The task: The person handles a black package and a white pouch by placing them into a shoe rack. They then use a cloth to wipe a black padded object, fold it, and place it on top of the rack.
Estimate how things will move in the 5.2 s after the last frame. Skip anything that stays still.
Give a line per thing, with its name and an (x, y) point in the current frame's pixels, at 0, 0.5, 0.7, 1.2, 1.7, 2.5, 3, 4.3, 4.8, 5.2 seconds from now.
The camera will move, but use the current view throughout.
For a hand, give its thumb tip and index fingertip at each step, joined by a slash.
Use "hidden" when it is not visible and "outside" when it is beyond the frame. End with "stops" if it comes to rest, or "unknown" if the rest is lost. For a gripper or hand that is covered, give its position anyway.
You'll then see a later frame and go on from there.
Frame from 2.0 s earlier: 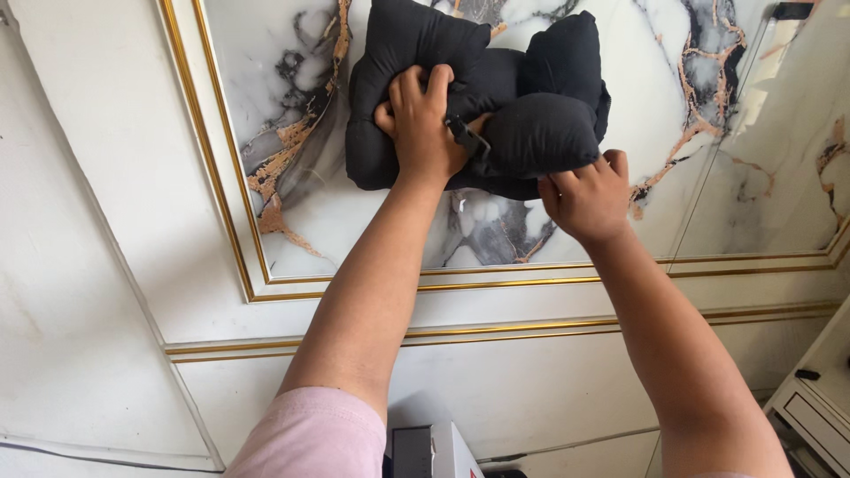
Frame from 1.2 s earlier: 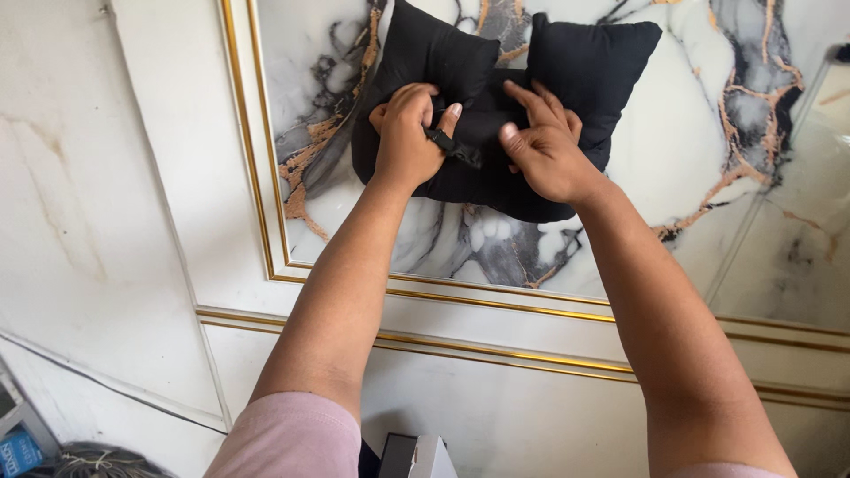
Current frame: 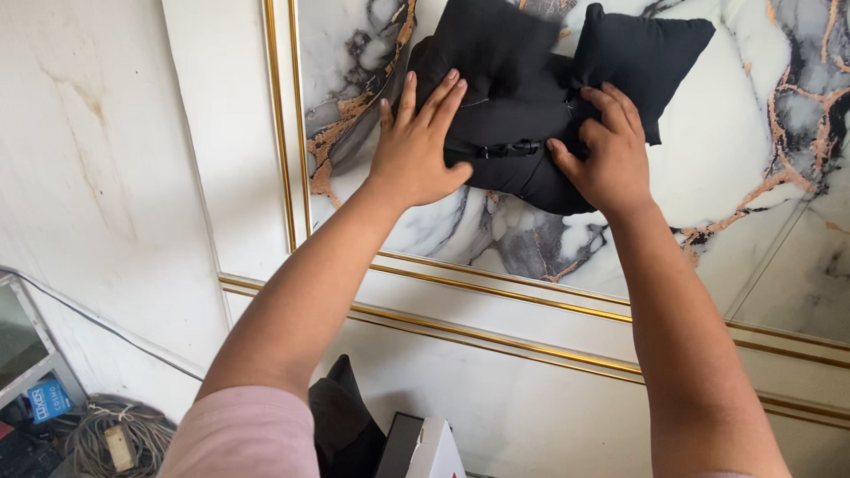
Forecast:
black padded cushion with buckle: (525, 113) (527, 109) (527, 108) (527, 100) (531, 103) (540, 101) (544, 166) hidden hidden hidden
left hand: (463, 164)/(459, 87) (530, 143)/(452, 58) (531, 140)/(452, 55) (528, 140)/(451, 47) (509, 166)/(469, 47) (401, 146)/(418, 55) (421, 235)/(366, 104) outside outside outside
right hand: (554, 147)/(585, 152) (598, 172)/(624, 190) (589, 180)/(609, 187) (583, 174)/(626, 156) (583, 138)/(629, 145) (642, 125)/(627, 132) (696, 223)/(681, 205) unknown

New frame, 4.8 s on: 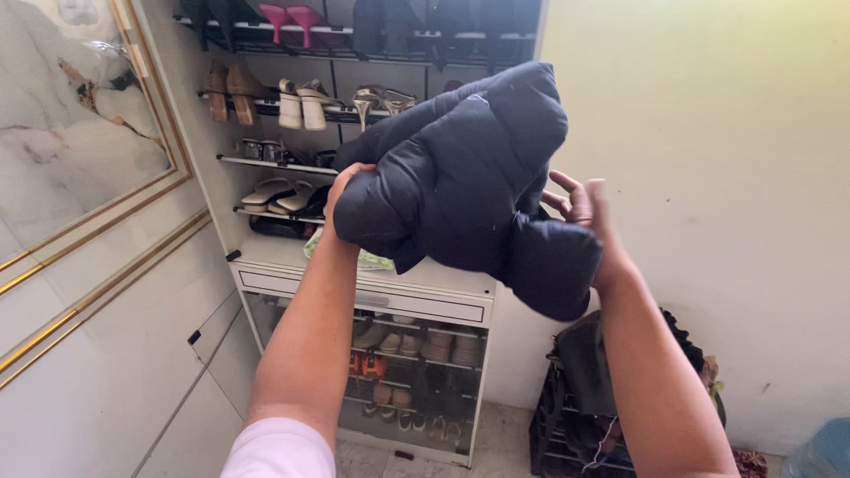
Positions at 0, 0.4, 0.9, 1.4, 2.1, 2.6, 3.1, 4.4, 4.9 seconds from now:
black padded cushion with buckle: (462, 183) (423, 140) (428, 123) (452, 99) (543, 5) outside outside outside outside
left hand: (374, 176)/(378, 166) (348, 135)/(359, 136) (356, 115)/(364, 112) (374, 99)/(374, 87) outside outside outside outside outside
right hand: (579, 186)/(537, 173) (499, 205)/(506, 168) (501, 120)/(547, 91) (518, 102)/(545, 64) (620, 29)/outside outside outside outside outside

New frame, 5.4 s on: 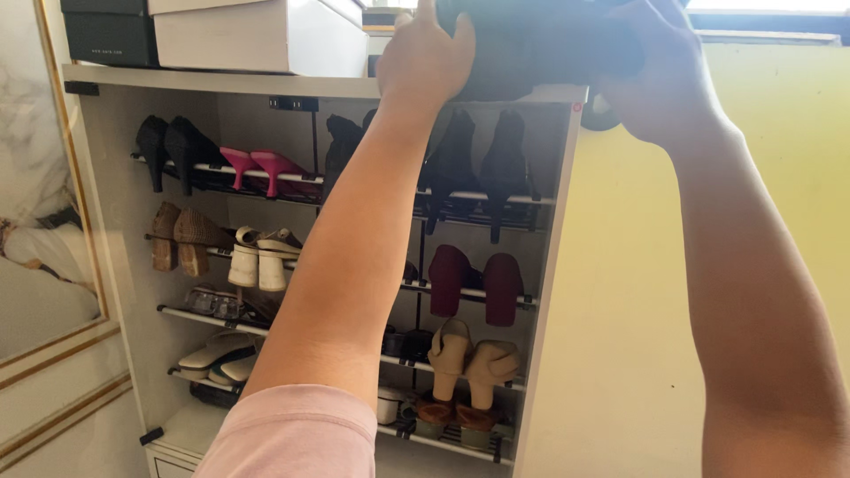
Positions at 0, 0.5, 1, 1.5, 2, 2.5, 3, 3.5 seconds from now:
black padded cushion with buckle: (538, 42) (528, 39) (524, 41) (505, 40) (520, 38) (520, 38) (520, 38) hidden
left hand: (460, 22)/outside (411, 3)/(412, 11) (416, 83)/(420, 5) (390, 69)/(400, 7) (430, 76)/(398, 2) (423, 152)/(395, 82) (410, 302)/(363, 206) outside
right hand: (611, 61)/(601, 31) (605, 67)/(606, 39) (613, 101)/(632, 43) (600, 81)/(596, 54) (597, 49)/(638, 13) (555, 141)/(597, 67) (544, 317)/(567, 234) (175, 462)/(209, 344)

